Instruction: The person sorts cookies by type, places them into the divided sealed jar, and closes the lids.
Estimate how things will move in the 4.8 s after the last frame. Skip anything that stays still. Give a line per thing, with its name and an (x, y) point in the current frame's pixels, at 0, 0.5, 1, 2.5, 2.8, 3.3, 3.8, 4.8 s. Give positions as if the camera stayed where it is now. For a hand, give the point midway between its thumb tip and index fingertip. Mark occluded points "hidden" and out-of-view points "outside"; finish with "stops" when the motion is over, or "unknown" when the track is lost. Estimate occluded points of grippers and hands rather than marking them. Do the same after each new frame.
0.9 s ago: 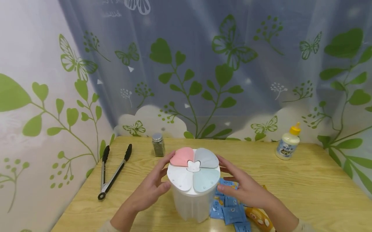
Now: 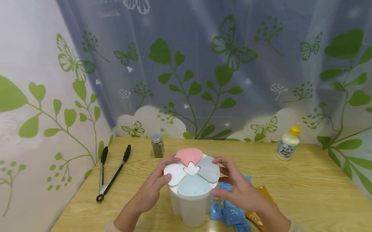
orange cookie packet: (265, 198) (265, 198) (265, 198) (265, 198) (265, 198) (263, 197) (263, 196) (256, 182)
left hand: (176, 164) (182, 172) (178, 164) stops
right hand: (210, 170) (204, 171) (205, 170) (249, 176) (254, 180) (259, 187) (258, 190) (252, 173)

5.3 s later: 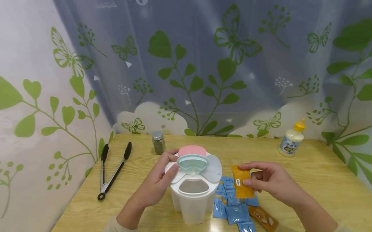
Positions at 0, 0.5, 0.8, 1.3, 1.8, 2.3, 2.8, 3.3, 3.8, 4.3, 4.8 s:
orange cookie packet: (243, 182) (222, 173) (209, 171) (197, 177) hidden hidden hidden hidden hidden hidden hidden
right hand: (240, 171) (222, 163) (212, 163) (200, 169) (203, 170) (219, 173) (244, 181) (252, 192) (256, 205) stops

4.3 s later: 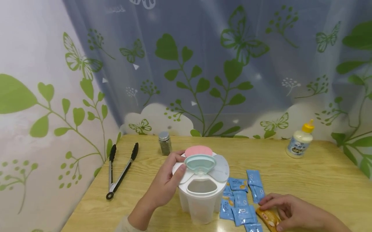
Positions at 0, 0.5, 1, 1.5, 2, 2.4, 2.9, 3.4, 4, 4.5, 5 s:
orange cookie packet: (270, 219) (270, 217) (271, 207) (265, 198) (251, 191) (232, 182) (210, 168) (200, 170) hidden hidden hidden
left hand: (186, 162) (186, 162) (186, 162) (185, 162) (186, 163) (186, 162) (186, 162) (186, 162) (185, 163) (187, 161) (192, 168)
right hand: (265, 209) (265, 208) (265, 196) (262, 186) (251, 180) (238, 173) (221, 164) (210, 169) (215, 169) (218, 177) (213, 165)

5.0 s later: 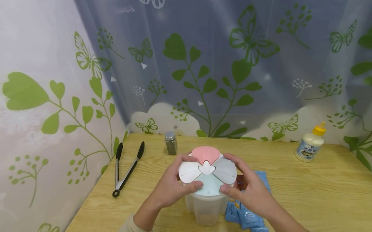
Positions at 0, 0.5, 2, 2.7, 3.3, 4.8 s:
left hand: (198, 168) (197, 168) (197, 169) (193, 158) stops
right hand: (220, 166) (220, 168) (218, 170) (221, 168) (241, 164) (255, 171)

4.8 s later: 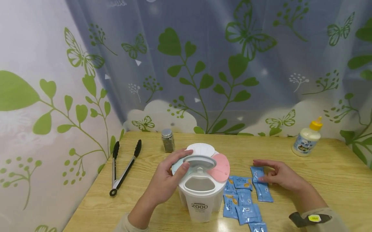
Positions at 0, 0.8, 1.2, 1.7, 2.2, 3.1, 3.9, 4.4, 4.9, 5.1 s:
blue cookie packet: (259, 175) (259, 174) (257, 170) (252, 169) (249, 173) (221, 172) (201, 177) hidden hidden hidden
right hand: (253, 167) (253, 168) (252, 163) (247, 161) (244, 163) (221, 161) (209, 170) (214, 172) (235, 164) (241, 165)

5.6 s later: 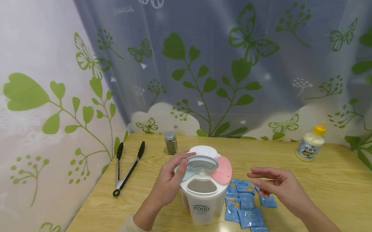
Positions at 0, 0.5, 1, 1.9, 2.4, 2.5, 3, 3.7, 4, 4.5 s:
blue cookie packet: (267, 198) (267, 198) (266, 196) (266, 194) (266, 191) (265, 191) (263, 189) (248, 179) (232, 180) (208, 177)
right hand: (250, 172) (255, 176) (258, 184) (259, 187) (258, 184) (258, 184) (257, 182) (244, 174) (231, 173) (213, 173)

